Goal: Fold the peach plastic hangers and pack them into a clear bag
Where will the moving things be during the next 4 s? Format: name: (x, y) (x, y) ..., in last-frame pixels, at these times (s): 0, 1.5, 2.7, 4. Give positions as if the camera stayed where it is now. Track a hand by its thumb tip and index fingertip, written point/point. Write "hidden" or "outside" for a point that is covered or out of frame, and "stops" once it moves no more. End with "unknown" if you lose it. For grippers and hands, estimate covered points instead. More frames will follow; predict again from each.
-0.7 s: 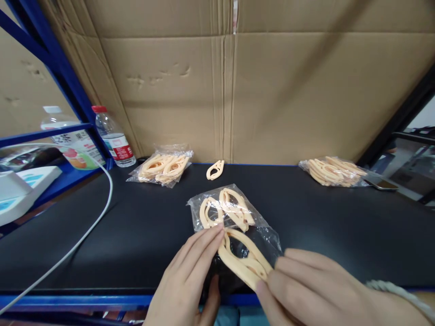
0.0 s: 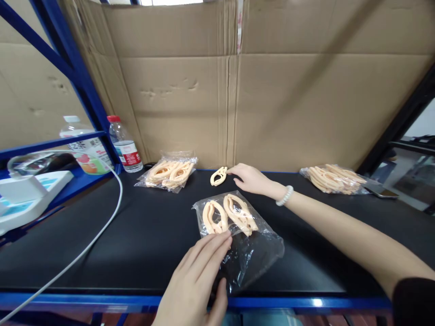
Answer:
clear plastic bag with hangers: (237, 237) (246, 245) (243, 248) (330, 252)
folded peach plastic hanger: (215, 218) (215, 218) (223, 245) hidden
folded peach plastic hanger: (219, 176) (265, 265) (257, 242) hidden
left hand: (215, 276)/(233, 242) (221, 276)/(235, 239) (209, 262)/(210, 259) (293, 232)/(288, 249)
right hand: (237, 178)/(226, 176) (281, 313)/(263, 306) (283, 247)/(291, 244) (418, 249)/(409, 259)

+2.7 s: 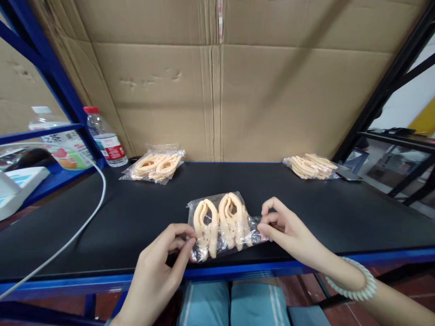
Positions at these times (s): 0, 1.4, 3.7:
clear plastic bag with hangers: (223, 227) (290, 220) (313, 159)
left hand: (192, 241)/(193, 239) (262, 206)/(258, 222) (310, 174)/(301, 161)
right hand: (257, 224)/(265, 221) (354, 212)/(347, 219) unknown

